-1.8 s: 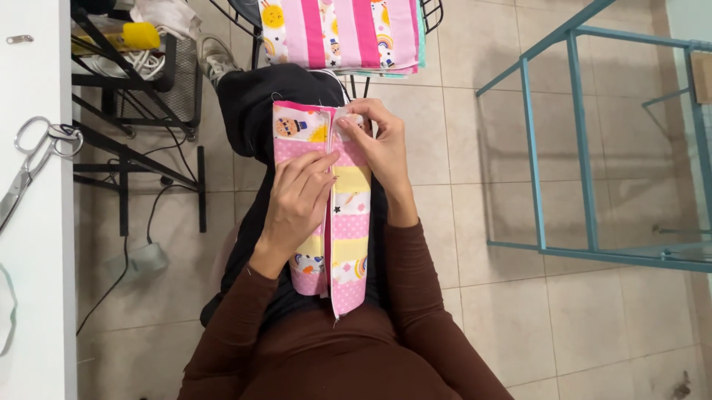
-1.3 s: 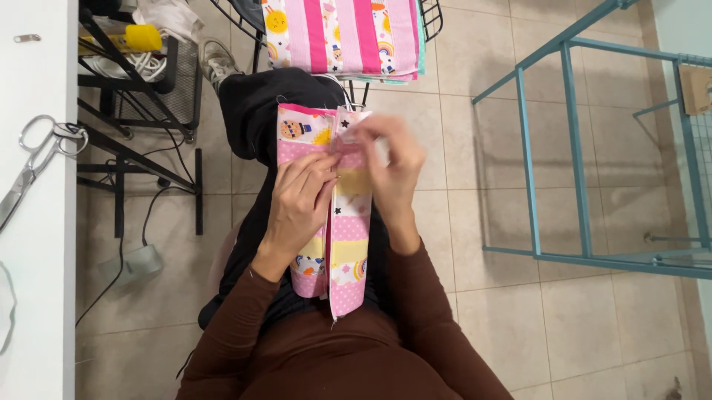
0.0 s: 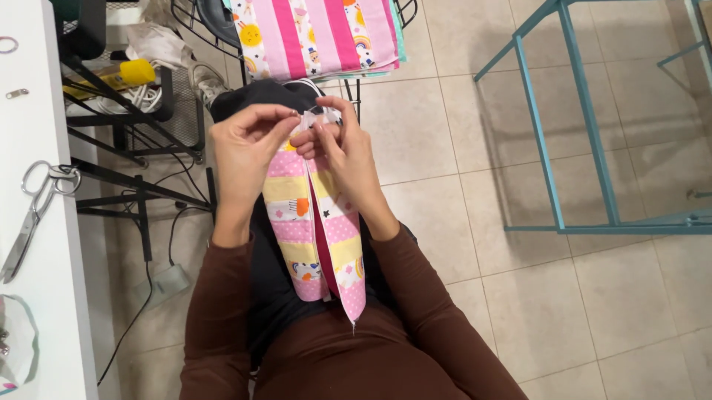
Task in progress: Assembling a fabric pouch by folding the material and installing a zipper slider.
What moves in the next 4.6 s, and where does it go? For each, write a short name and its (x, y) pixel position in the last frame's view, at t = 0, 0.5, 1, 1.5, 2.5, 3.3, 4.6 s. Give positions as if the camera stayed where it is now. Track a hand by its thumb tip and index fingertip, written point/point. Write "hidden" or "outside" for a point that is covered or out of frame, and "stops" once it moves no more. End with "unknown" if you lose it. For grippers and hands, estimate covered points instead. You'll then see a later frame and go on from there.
small metal zipper slider: (299, 114) (307, 109) (308, 111) stops
left hand: (298, 117)/(291, 111) (304, 108)/(302, 100) (301, 109)/(304, 108) stops
right hand: (320, 123)/(319, 101) (312, 121)/(308, 120) stops

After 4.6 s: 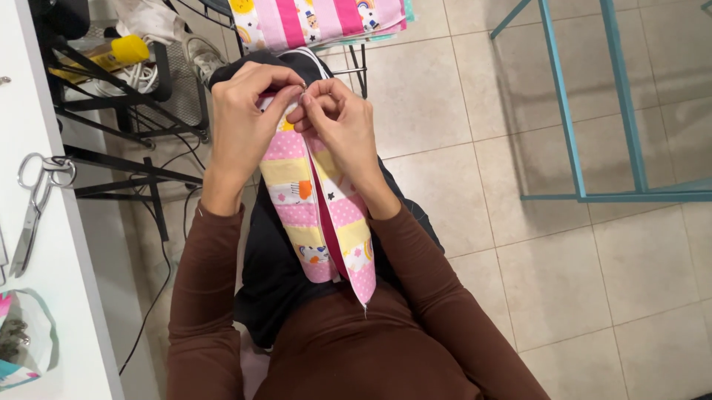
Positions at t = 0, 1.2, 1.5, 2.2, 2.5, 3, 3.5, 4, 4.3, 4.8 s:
small metal zipper slider: (305, 89) (306, 90) (306, 91) (299, 91) (295, 91) (290, 91) (290, 91) (290, 89) (297, 94) (295, 92)
left hand: (298, 85)/(300, 88) (302, 93)/(313, 85) (299, 90)/(304, 90) (292, 90)/(294, 94) (287, 87)/(289, 93) (286, 90)/(286, 90) (282, 89)/(286, 90) (281, 86)/(288, 89) (285, 91)/(292, 94) (288, 90)/(292, 92)

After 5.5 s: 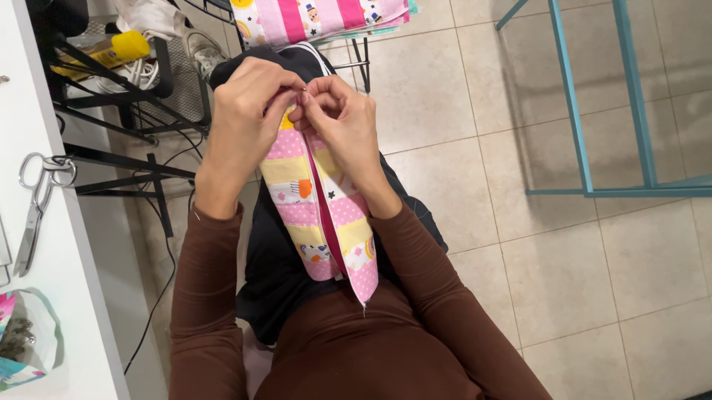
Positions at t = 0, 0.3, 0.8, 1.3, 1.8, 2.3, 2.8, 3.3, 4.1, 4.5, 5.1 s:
pink and yellow patchwork fabric pouch: (315, 190) (315, 190) (316, 191) (313, 191) (310, 191) (307, 195) (307, 197) (304, 209) (325, 210) (321, 207) (319, 207)
small metal zipper slider: (304, 90) (307, 95) (299, 91) (299, 92) (301, 99) (297, 100) (303, 100) (314, 122) (321, 110) (314, 108) (313, 112)
left hand: (293, 86)/(298, 92) (299, 92)/(304, 91) (294, 90)/(294, 90) (289, 89)/(289, 93) (276, 95)/(267, 85) (288, 96)/(262, 85) (279, 139)/(271, 111) (282, 158)/(272, 149) (307, 130)/(307, 113) (305, 116)/(303, 108) (305, 117)/(305, 111)
right hand: (301, 94)/(302, 102) (304, 97)/(302, 100) (304, 93)/(302, 98) (304, 92)/(303, 97) (305, 95)/(306, 93) (301, 93)/(300, 92) (305, 104)/(301, 96) (316, 123)/(309, 116) (323, 110)/(318, 104) (317, 109)/(314, 106) (315, 110)/(312, 107)

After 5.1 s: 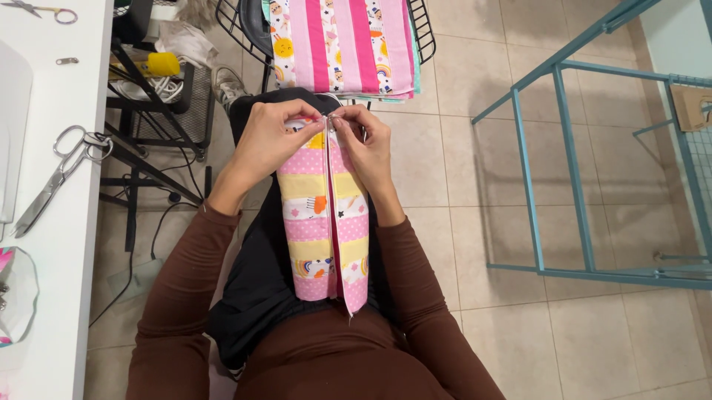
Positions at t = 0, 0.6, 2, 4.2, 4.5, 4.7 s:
pink and yellow patchwork fabric pouch: (325, 209) (324, 210) (326, 207) hidden (392, 181) (400, 112)
small metal zipper slider: (330, 120) (340, 152) (336, 155) hidden hidden (398, 151)
left hand: (324, 123)/(324, 118) (326, 155)/(325, 153) (326, 153)/(327, 150) unknown
right hand: (332, 118)/(330, 116) (339, 145)/(342, 147) (338, 148)/(339, 153) unknown

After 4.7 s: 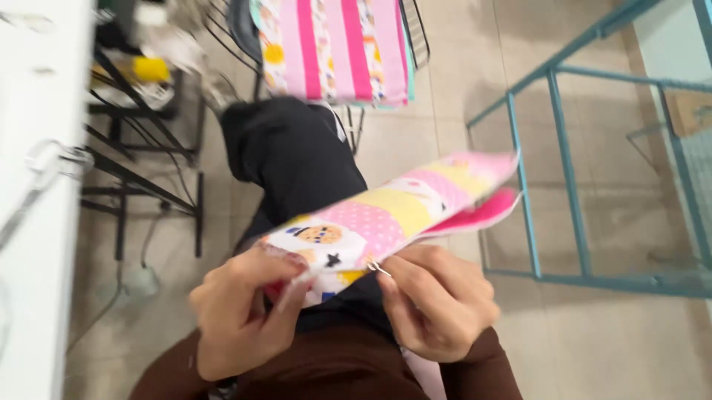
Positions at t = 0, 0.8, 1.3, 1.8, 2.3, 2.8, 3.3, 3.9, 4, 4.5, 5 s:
pink and yellow patchwork fabric pouch: (384, 222) (297, 204) (299, 203) (296, 206) (327, 222) (325, 267) (325, 267) (358, 311) (360, 315) (341, 292) (353, 293)
small metal zipper slider: (376, 268) (282, 208) (300, 205) (415, 182) (435, 124) (369, 206) (378, 197) (393, 308) (405, 316) (384, 331) (414, 315)
left hand: (302, 278)/(296, 271) (226, 206)/(246, 212) (252, 212)/(243, 214) (243, 215)/(243, 201) (266, 313)/(245, 274) (347, 248)/(346, 187) (336, 235)/(339, 218) outside/(303, 380) outside/(292, 384) outside/(336, 321) (324, 382)/(340, 301)
right hand: (383, 269)/(380, 266) (285, 213)/(285, 222) (304, 210)/(305, 219) (440, 178)/(424, 186) (438, 134)/(423, 149) (382, 204)/(364, 209) (385, 213)/(376, 199) (396, 304)/(383, 282) (404, 313)/(384, 293) (366, 305)/(370, 304) (415, 298)/(394, 288)

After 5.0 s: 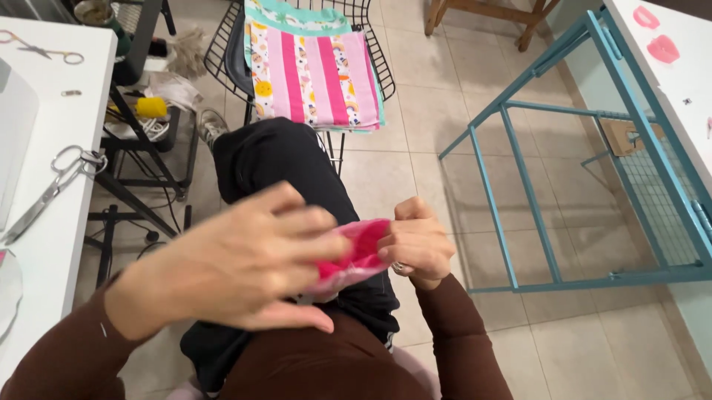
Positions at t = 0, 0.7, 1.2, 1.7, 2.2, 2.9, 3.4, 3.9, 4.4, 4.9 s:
pink and yellow patchwork fabric pouch: (348, 258) (334, 262) (386, 268) (359, 278) (385, 284) (362, 290) (326, 259) (334, 235) (303, 241) (298, 231)
small metal zipper slider: (400, 268) (380, 286) hidden hidden hidden hidden hidden hidden hidden (316, 191)
left hand: (334, 327)/(338, 261) (313, 246)/(289, 239) (327, 306)/(311, 294) (264, 300)/(241, 285) (313, 297)/(269, 280) (327, 347)/(291, 326) (287, 348)/(262, 321) (319, 271)/(279, 255) (287, 178)/(276, 180) (313, 192)/(309, 179)
right hand: (397, 251)/(383, 252) (374, 269)/(373, 265) (398, 238)/(378, 234) (380, 267)/(368, 256) (390, 274)/(379, 267) (390, 311)/(395, 312) (409, 311)/(399, 313) (392, 238)/(397, 246) (326, 174)/(332, 182) (319, 189)/(316, 191)

